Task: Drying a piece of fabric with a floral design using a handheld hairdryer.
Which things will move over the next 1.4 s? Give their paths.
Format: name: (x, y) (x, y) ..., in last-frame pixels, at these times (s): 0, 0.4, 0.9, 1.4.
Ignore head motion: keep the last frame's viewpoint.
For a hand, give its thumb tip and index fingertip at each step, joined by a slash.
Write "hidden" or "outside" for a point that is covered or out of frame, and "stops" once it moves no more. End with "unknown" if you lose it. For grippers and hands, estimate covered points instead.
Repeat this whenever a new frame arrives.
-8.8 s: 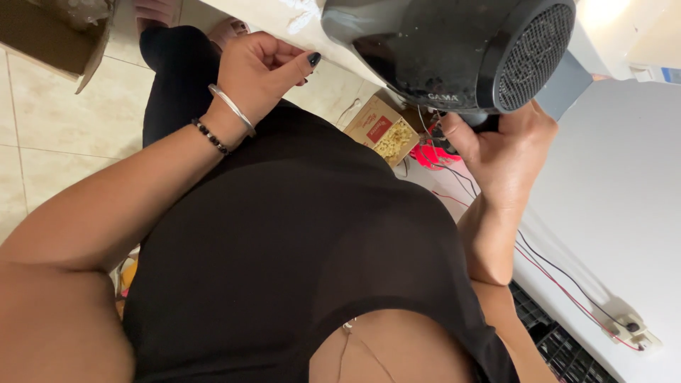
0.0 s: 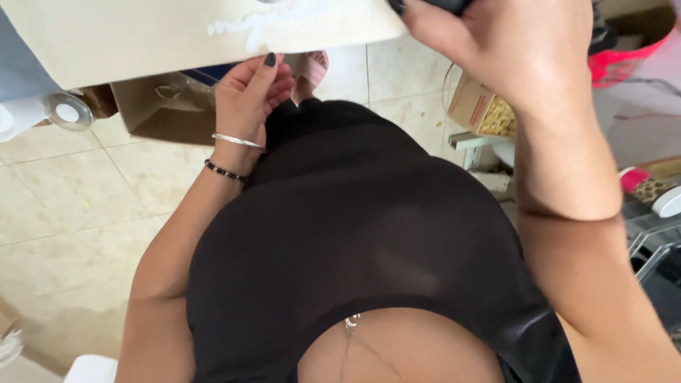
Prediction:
black handheld hairdryer: (445, 4) outside outside (490, 64)
left hand: (273, 58)/(283, 58) (273, 49)/(286, 62) (260, 87)/(264, 89) (180, 30)/outside
right hand: (418, 4)/(494, 29) (485, 5)/(502, 3) (463, 64)/(502, 61) (445, 126)/(490, 91)

